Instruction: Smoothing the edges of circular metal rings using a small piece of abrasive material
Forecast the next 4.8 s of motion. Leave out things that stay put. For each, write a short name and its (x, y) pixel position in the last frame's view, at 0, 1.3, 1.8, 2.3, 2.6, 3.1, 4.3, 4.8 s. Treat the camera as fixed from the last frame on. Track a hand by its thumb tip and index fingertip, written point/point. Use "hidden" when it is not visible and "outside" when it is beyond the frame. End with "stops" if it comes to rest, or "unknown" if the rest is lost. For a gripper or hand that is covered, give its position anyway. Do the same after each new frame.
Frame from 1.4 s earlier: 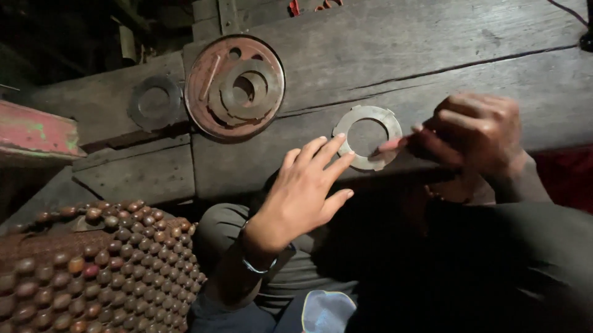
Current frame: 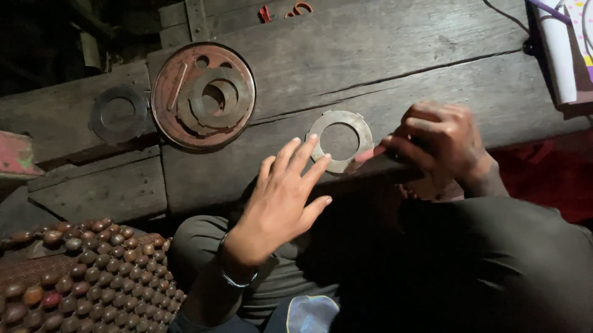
pink abrasive stick: (370, 154) (361, 169) (377, 123) (365, 154) (369, 143) (357, 159) (373, 131) (363, 151)
silver metal ring with tabs: (339, 142) (332, 150) stops
left hand: (327, 199)/(327, 155) (338, 185)/(338, 167) (320, 184)/(334, 170) (311, 184)/(325, 173) (309, 177)/(321, 166) (326, 177)/(322, 143) (320, 182)/(321, 116) (308, 179)/(321, 120)
right hand: (387, 138)/(407, 137) (377, 156)/(386, 148) (395, 110)/(407, 112) (386, 141)/(399, 138) (388, 131)/(402, 129) (378, 144)/(388, 135) (387, 116)/(398, 120) (379, 138)/(393, 137)

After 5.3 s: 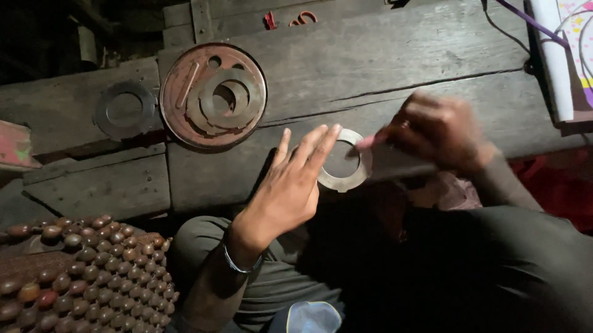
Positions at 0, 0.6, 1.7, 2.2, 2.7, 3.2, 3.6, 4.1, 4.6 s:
pink abrasive stick: (371, 141) (357, 165) (363, 157) (368, 138) (355, 165) (373, 134) (373, 133) (356, 149) (351, 116)
left hand: (313, 177)/(334, 127) (303, 171)/(324, 120) (321, 188)/(327, 123) (309, 184)/(334, 126) (309, 180)/(326, 124) (303, 167)/(315, 114) (338, 180)/(328, 121) (342, 184)/(328, 124) (345, 191)/(330, 129)
right hand: (388, 128)/(396, 127) (378, 149)/(390, 147) (385, 144)/(394, 144) (388, 126)/(385, 130) (376, 149)/(378, 145) (392, 124)/(395, 120) (391, 124)/(397, 121) (374, 137)/(377, 130) (365, 102)/(372, 98)

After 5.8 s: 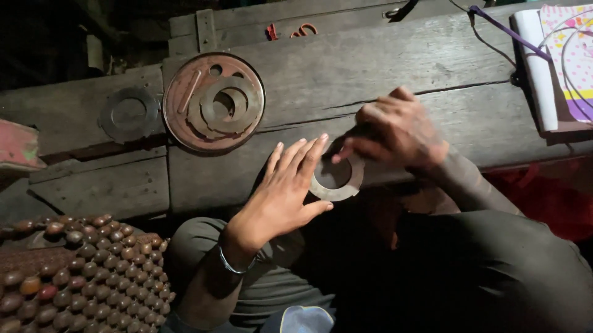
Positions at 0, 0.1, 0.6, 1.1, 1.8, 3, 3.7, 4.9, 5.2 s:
pink abrasive stick: (342, 154) (344, 140) (343, 139) (341, 140) (339, 153) (340, 152) (344, 143) (337, 155) (338, 147)
right hand: (344, 146)/(364, 123) (351, 130)/(371, 114) (352, 126)/(374, 119) (350, 128)/(372, 121) (348, 141)/(369, 132) (347, 140)/(366, 131) (351, 130)/(375, 126) (344, 143)/(368, 133) (346, 139)/(369, 126)

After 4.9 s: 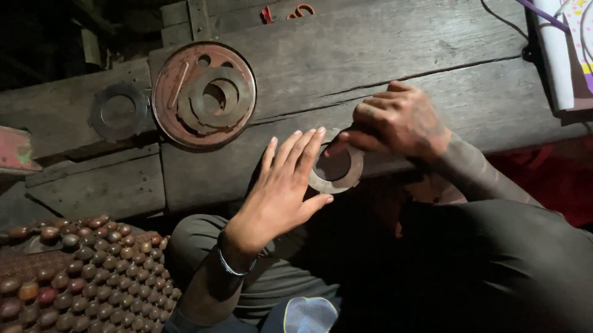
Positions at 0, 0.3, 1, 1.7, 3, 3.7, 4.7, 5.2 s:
pink abrasive stick: (335, 148) (336, 140) (337, 150) (337, 138) (314, 161) (312, 142) (315, 157) (316, 150)
left hand: (330, 203)/(322, 127) (331, 201)/(321, 128) (332, 202)/(322, 130) (333, 202)/(323, 129) (320, 208)/(299, 126) (315, 201)/(296, 124) (316, 201)/(297, 124) (315, 203)/(301, 128)
right hand: (342, 135)/(367, 123) (344, 130)/(368, 116) (341, 138)/(365, 123) (345, 132)/(364, 111) (323, 152)/(339, 134) (330, 133)/(348, 127) (333, 146)/(349, 132) (330, 138)/(348, 130)

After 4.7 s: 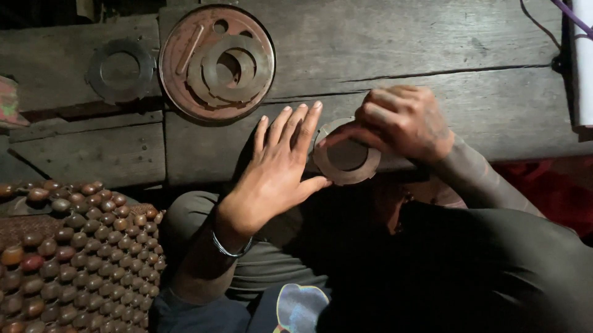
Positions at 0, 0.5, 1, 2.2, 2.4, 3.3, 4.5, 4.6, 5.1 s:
pink abrasive stick: (330, 140) (332, 132) (333, 136) (333, 135) (331, 143) (334, 141) (335, 158) (333, 148) (339, 139)
left hand: (325, 185)/(317, 103) (324, 187)/(321, 108) (322, 185)/(320, 125) (325, 184)/(317, 127) (324, 184)/(318, 127) (318, 184)/(288, 172) (320, 180)/(296, 157) stops
right hand: (350, 130)/(368, 118) (349, 121)/(369, 115) (353, 123)/(372, 120) (353, 124)/(372, 119) (350, 130)/(366, 123) (351, 125)/(366, 120) (345, 143)/(365, 134) (346, 133)/(365, 123) (350, 128)/(373, 121)

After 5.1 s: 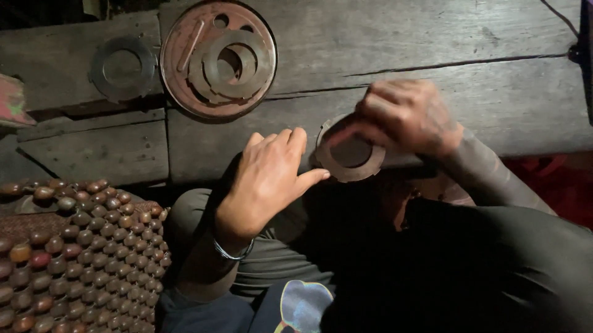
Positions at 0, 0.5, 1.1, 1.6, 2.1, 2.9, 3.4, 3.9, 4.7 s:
pink abrasive stick: (340, 136) (337, 123) (336, 129) (332, 148) (338, 136) (334, 125) (332, 149) (333, 148) (337, 155)
right hand: (351, 125)/(375, 118) (353, 114)/(378, 107) (352, 117)/(376, 113) (348, 132)/(370, 126) (355, 123)/(374, 118) (350, 117)/(368, 113) (345, 138)/(365, 130) (340, 139)/(364, 130) (351, 140)/(367, 132)

